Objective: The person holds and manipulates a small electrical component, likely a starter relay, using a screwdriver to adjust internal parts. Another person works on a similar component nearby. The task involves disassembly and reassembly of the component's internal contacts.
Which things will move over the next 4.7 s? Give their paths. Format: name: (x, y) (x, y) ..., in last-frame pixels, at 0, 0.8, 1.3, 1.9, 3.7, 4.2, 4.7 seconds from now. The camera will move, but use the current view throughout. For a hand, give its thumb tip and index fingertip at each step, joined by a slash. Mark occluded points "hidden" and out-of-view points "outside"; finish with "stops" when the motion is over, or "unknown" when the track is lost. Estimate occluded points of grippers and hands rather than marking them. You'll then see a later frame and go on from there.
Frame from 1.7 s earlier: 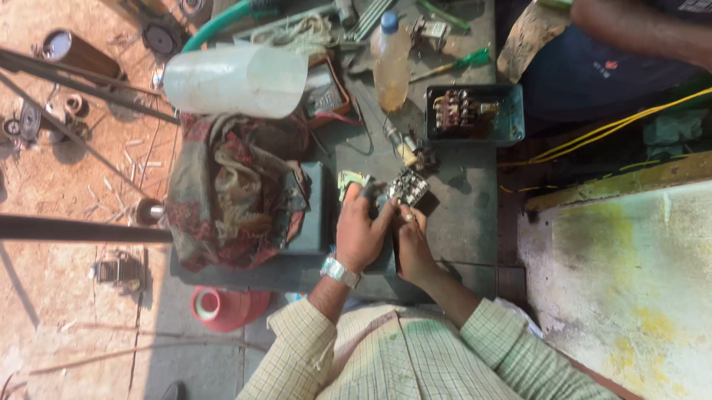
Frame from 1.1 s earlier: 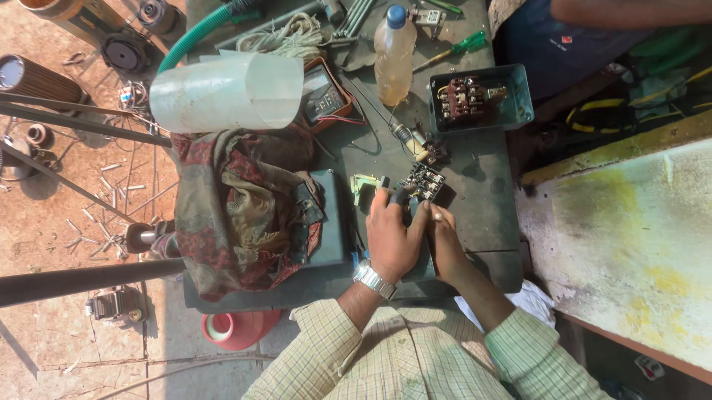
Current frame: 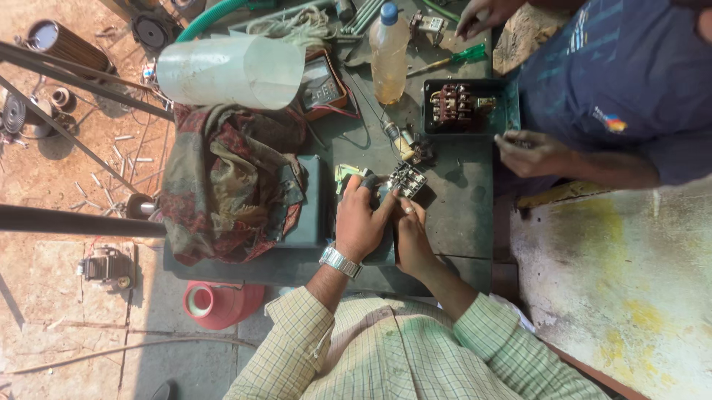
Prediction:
left hand: (394, 193)/(384, 182) (385, 194)/(375, 184) (386, 194)/(378, 181) (384, 192)/(374, 185) (415, 152)/(411, 134) (423, 150)/(419, 134) (425, 153)/(418, 139)

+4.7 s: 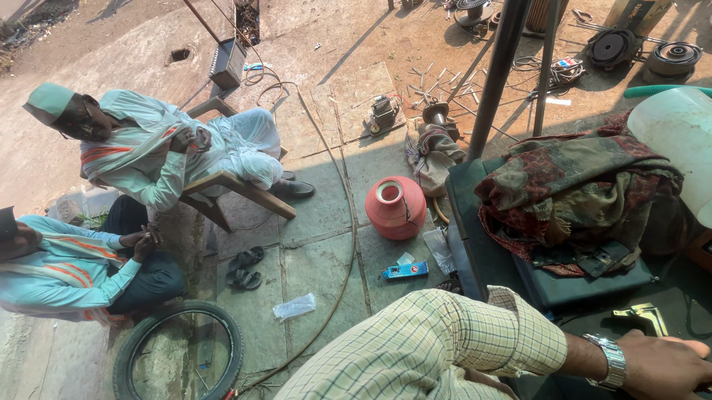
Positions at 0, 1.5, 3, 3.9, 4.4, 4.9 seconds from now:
blue-grey metal starter assembly: hidden (631, 358) (662, 381) (650, 373) (658, 372) (662, 387)
dark strip of sandpaper: hidden hidden outside outside (624, 389) (594, 383)
left hand: outside (693, 386)/(670, 361) outside (633, 370)/(672, 362) (640, 374)/(667, 363) (646, 379)/(650, 363)
right hand: (691, 396)/(665, 362) (660, 384)/(635, 354) outside outside (601, 387)/(605, 388) (562, 377)/(589, 374)

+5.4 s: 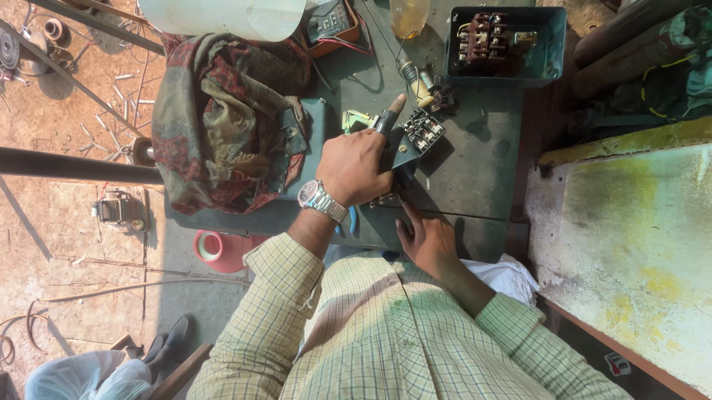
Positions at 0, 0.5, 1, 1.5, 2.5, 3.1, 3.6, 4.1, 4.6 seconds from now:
blue-grey metal starter assembly: (393, 159) (389, 157) (390, 159) (389, 155) (393, 166) (404, 170) (403, 167) (407, 170) (409, 170)
dark strip of sandpaper: (405, 189) (402, 182) (405, 182) (423, 184) hidden hidden hidden hidden hidden
left hand: (384, 171)/(374, 156) (384, 171)/(373, 156) (382, 171)/(372, 156) (381, 166)/(372, 151) (386, 175)/(379, 157) (396, 183)/(388, 164) stops
right hand: (393, 219)/(396, 182) (384, 225)/(396, 185) (397, 206)/(396, 202) (431, 200)/(424, 198) (396, 209)/(401, 177) (407, 213)/(407, 174) (408, 216)/(410, 181) (408, 213)/(409, 178) (409, 216)/(412, 174)

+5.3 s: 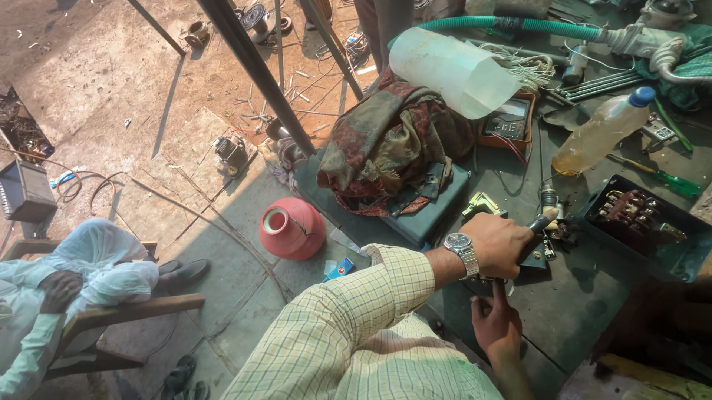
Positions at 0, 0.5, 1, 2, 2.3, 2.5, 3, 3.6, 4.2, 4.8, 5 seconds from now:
blue-grey metal starter assembly: (521, 260) (522, 255) (516, 240) (519, 240) (516, 246) (518, 248) (531, 259) (531, 267) (534, 258) stops
left hand: (509, 268)/(513, 252) (506, 260)/(508, 243) (508, 243)/(508, 225) (512, 242)/(515, 218) (505, 249)/(505, 227) (508, 253)/(509, 231) (517, 267)/(518, 254) (517, 274)/(516, 259) stops
right hand: (477, 309)/(502, 278) (478, 305)/(501, 271) (498, 287)/(503, 283) (488, 275)/(493, 261) (480, 275)/(483, 264) (484, 275)/(484, 267) (494, 285)/(495, 280) (494, 289)/(497, 287) (496, 281)/(499, 277) (494, 288)/(494, 287) (491, 289)/(496, 284)

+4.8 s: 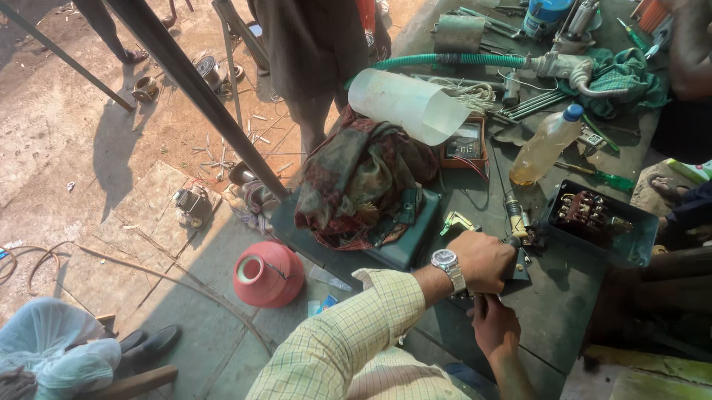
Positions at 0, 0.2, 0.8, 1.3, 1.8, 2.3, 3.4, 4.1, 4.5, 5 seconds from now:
right hand: (477, 305)/(477, 303) (475, 306)/(479, 300) (475, 319)/(487, 293) (472, 321)/(485, 294) (470, 323)/(484, 292) (471, 319)/(483, 291) (471, 318)/(480, 292) (466, 319)/(481, 289) (468, 315)/(480, 289) (465, 315)/(476, 292)

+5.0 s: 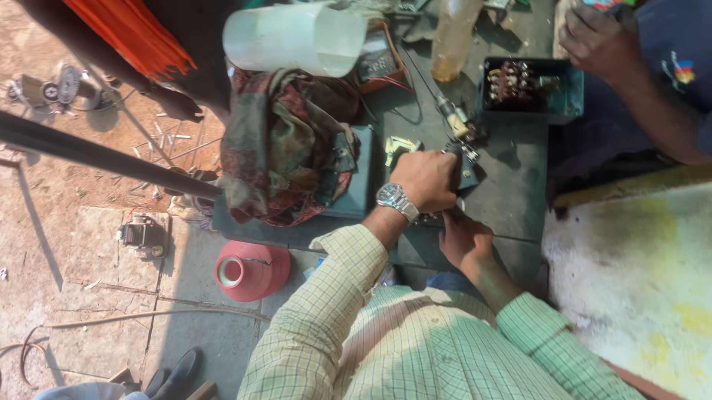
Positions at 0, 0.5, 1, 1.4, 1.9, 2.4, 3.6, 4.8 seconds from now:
blue-grey metal starter assembly: (457, 184) (455, 189) (454, 185) (453, 184) (452, 182) (455, 177) (468, 180) (474, 180)
dark strip of sandpaper: hidden (454, 217) (452, 208) (451, 205) (466, 209) (458, 203) hidden hidden
left hand: (448, 194)/(442, 177) (446, 192)/(440, 176) (449, 190)/(441, 174) (447, 189)/(440, 174) (445, 186)/(436, 170) (445, 182)/(437, 166) (464, 190)/(453, 179) (474, 193)/(461, 180)
right hand: (443, 235)/(446, 209) (439, 240)/(443, 207) (438, 241)/(445, 201) (441, 239)/(445, 201) (464, 228)/(469, 227) (443, 223)/(443, 213) (446, 224)/(446, 219) (450, 239)/(454, 212)

